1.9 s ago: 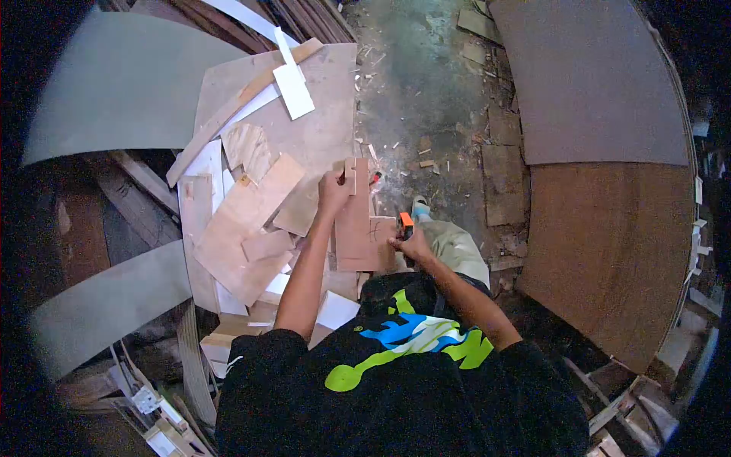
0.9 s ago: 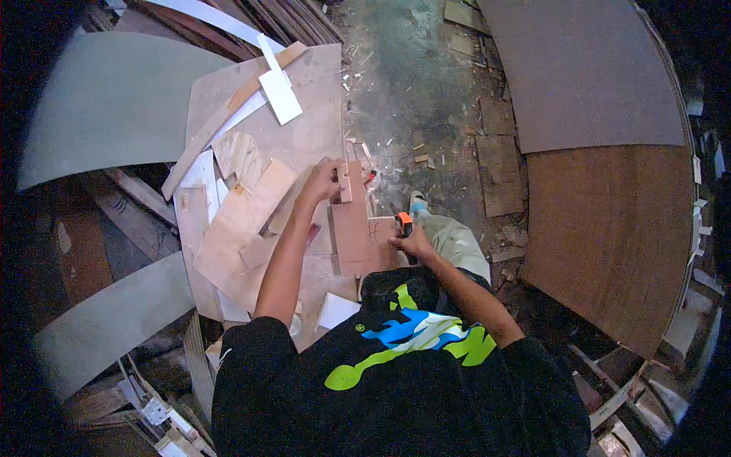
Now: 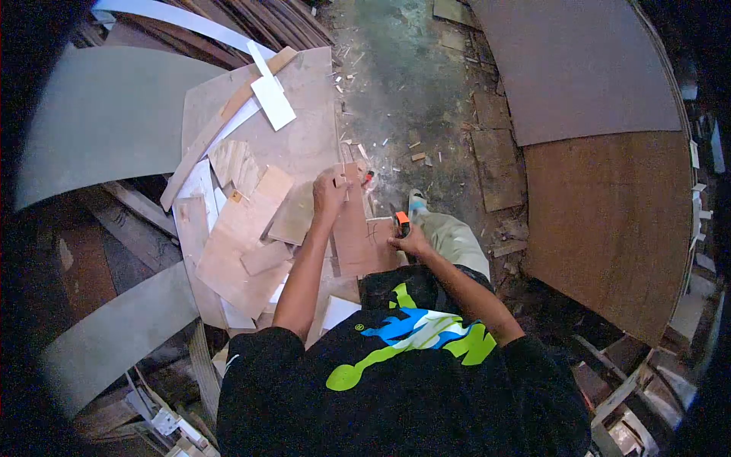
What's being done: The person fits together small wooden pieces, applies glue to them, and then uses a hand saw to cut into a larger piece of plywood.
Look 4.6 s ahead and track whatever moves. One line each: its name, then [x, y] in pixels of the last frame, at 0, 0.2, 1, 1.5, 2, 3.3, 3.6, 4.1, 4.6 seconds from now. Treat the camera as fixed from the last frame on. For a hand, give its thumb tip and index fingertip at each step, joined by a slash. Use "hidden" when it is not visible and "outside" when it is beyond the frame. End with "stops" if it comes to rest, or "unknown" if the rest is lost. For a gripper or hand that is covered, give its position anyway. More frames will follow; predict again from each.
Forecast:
hand saw with orange and black handle: [401, 219] [402, 219] [399, 219] [392, 222] [390, 221] [378, 203] [375, 209] [379, 207] [386, 207]
L-shaped plywood piece: [358, 231] [357, 231] [355, 232] [349, 232] [348, 232] [325, 212] [326, 214] [326, 211] [334, 219]
small narrow wooden block: [342, 183] [341, 183] [340, 183] [337, 182] [336, 183] [356, 217] [360, 218] [359, 224] [324, 226]
left hand: [349, 181]/[340, 175] [350, 185]/[341, 180] [349, 186]/[330, 165] [344, 187]/[337, 172] [340, 190]/[335, 173] [362, 227]/[356, 209] [365, 228]/[355, 211] [364, 223]/[351, 200] [325, 220]/[328, 220]
right hand: [389, 241]/[398, 235] [388, 239]/[398, 234] [385, 242]/[395, 237] [381, 243]/[391, 237] [382, 242]/[388, 236] [361, 224]/[366, 216] [367, 231]/[368, 221] [367, 233]/[366, 221] [366, 229]/[373, 224]

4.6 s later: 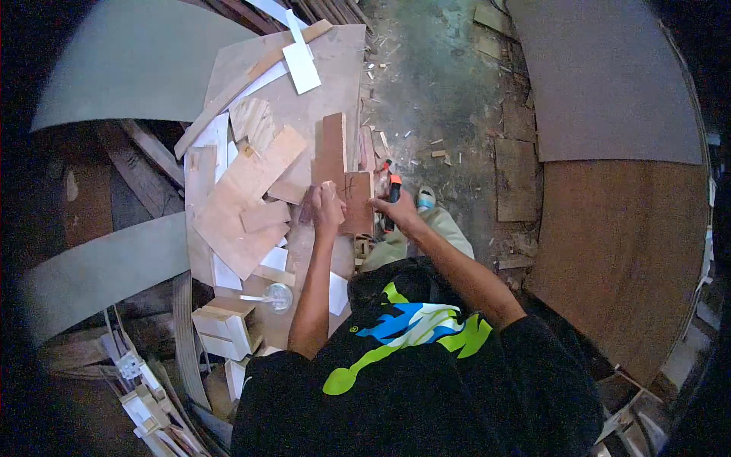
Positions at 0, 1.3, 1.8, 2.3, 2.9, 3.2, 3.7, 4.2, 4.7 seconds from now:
hand saw with orange and black handle: [395, 182] [393, 184] [386, 201] [379, 199] stops
L-shaped plywood piece: [340, 185] [342, 182] [354, 193] stops
small narrow wooden block: [329, 192] [306, 203] [345, 192] [364, 184] [366, 183] stops
left hand: [331, 185]/[335, 187] [314, 204]/[311, 205] [341, 186]/[336, 178] [360, 181]/[357, 163] [367, 185]/[361, 163] [371, 185]/[364, 164] [372, 185]/[363, 159] stops
right hand: [371, 200]/[379, 197] [372, 202]/[383, 195] [365, 224]/[377, 212] [365, 225]/[376, 208] [367, 223]/[375, 215] [368, 223]/[377, 216] [365, 225]/[375, 208] stops

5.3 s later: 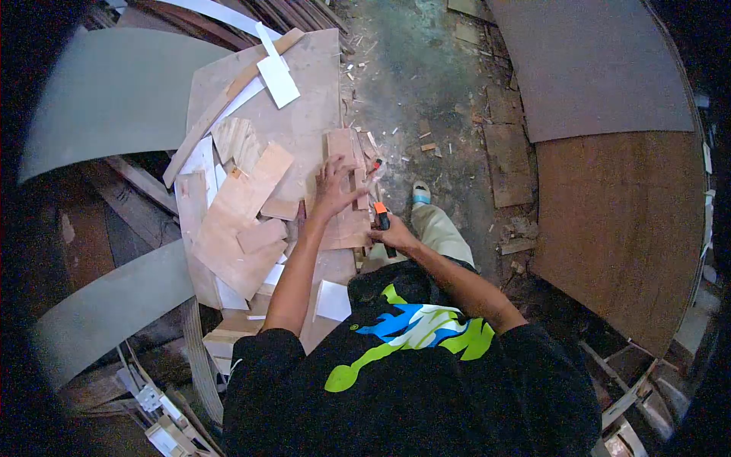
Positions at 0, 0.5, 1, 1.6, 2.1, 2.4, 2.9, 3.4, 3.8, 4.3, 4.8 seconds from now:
hand saw with orange and black handle: [379, 208] [379, 207] [380, 205] [383, 205] [399, 188] [395, 190] [398, 184] [395, 184] [397, 182] [397, 161] [396, 166]
L-shaped plywood piece: [345, 207] [346, 206] [349, 208] [349, 208] [358, 204] [360, 203] [358, 200] [359, 200] [357, 200] [359, 193] [364, 186]
small narrow wooden block: [361, 190] [362, 189] [363, 189] [365, 188] [372, 182] [372, 182] [371, 179] [372, 180] [371, 179] [366, 175] [371, 172]
left hand: [366, 191]/[357, 167] [368, 190]/[358, 166] [368, 189]/[357, 166] [370, 189]/[358, 165] [374, 181]/[362, 159] [375, 180]/[362, 159] [373, 181]/[360, 160] [376, 182]/[363, 160] [375, 182]/[362, 161] [357, 167]/[345, 153] [364, 163]/[359, 152]
right hand: [369, 231]/[376, 227] [370, 233]/[376, 228] [369, 233]/[376, 227] [369, 228]/[379, 227] [381, 205]/[390, 208] [383, 198]/[388, 201] [377, 200]/[389, 204] [377, 199]/[389, 202] [378, 197]/[388, 201] [376, 198]/[392, 193] [381, 192]/[391, 188]

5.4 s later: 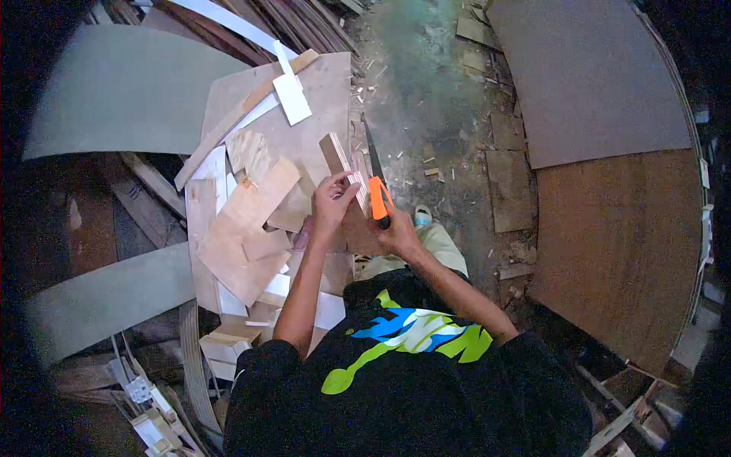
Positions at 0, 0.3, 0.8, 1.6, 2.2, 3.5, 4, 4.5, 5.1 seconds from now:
hand saw with orange and black handle: [376, 178] [372, 180] [372, 179] [371, 179] [373, 177] [382, 168] [397, 183] [403, 183] [409, 185]
L-shaped plywood piece: [355, 206] [353, 209] [355, 212] [354, 210] [355, 209] [356, 206] [365, 209] [365, 211] [378, 231]
small narrow wooden block: [359, 187] [354, 190] [355, 190] [356, 189] [359, 187] [360, 182] [370, 185] [381, 189] [383, 199]
left hand: [357, 187]/[351, 174] [352, 189]/[347, 178] [352, 186]/[346, 176] [354, 181]/[347, 172] [355, 179]/[349, 171] [357, 177]/[349, 169] [377, 176]/[365, 170] [323, 163]/[327, 160] [379, 203]/[377, 175]
right hand: [373, 226]/[374, 208] [371, 228]/[372, 211] [373, 228]/[374, 207] [374, 218]/[376, 205] [374, 218]/[376, 205] [365, 208]/[378, 200] [382, 204]/[393, 202] [392, 206]/[400, 200] [405, 217]/[409, 209]

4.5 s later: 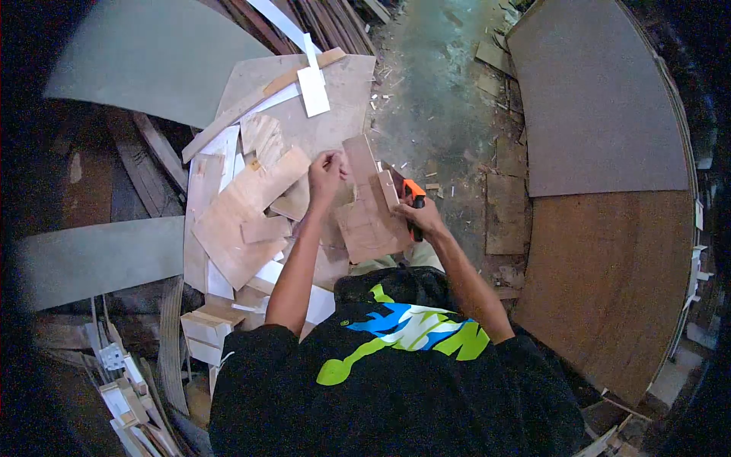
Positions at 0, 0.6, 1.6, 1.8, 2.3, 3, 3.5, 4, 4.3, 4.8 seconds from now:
hand saw with orange and black handle: [410, 187] [416, 190] [425, 208] [432, 205] [426, 198] [443, 196] [405, 198] [396, 194] stops
L-shaped plywood piece: [370, 209] [381, 229] [384, 236] [381, 232] [377, 221] [406, 214] [403, 218] [399, 216] [387, 209] [385, 203]
small narrow wooden block: [388, 190] [391, 198] [374, 215] [368, 210] [369, 200] [385, 195] [375, 200] [367, 199] [355, 192] [353, 185]
left hand: [339, 155]/[342, 153] [389, 200]/[390, 173] [375, 224]/[377, 210] [370, 219]/[371, 206] [372, 210]/[371, 201] [388, 202]/[389, 193] [381, 208]/[383, 201] [373, 203]/[373, 194] [362, 197]/[365, 191] [360, 194]/[364, 184]
right hand: [397, 208]/[405, 203] [408, 220]/[412, 213] [420, 237]/[428, 228] [415, 229]/[427, 226] [410, 212]/[421, 213] [432, 247]/[438, 252] [416, 260]/[418, 260] [417, 261]/[422, 263] [417, 259]/[425, 265] [419, 261]/[432, 265]

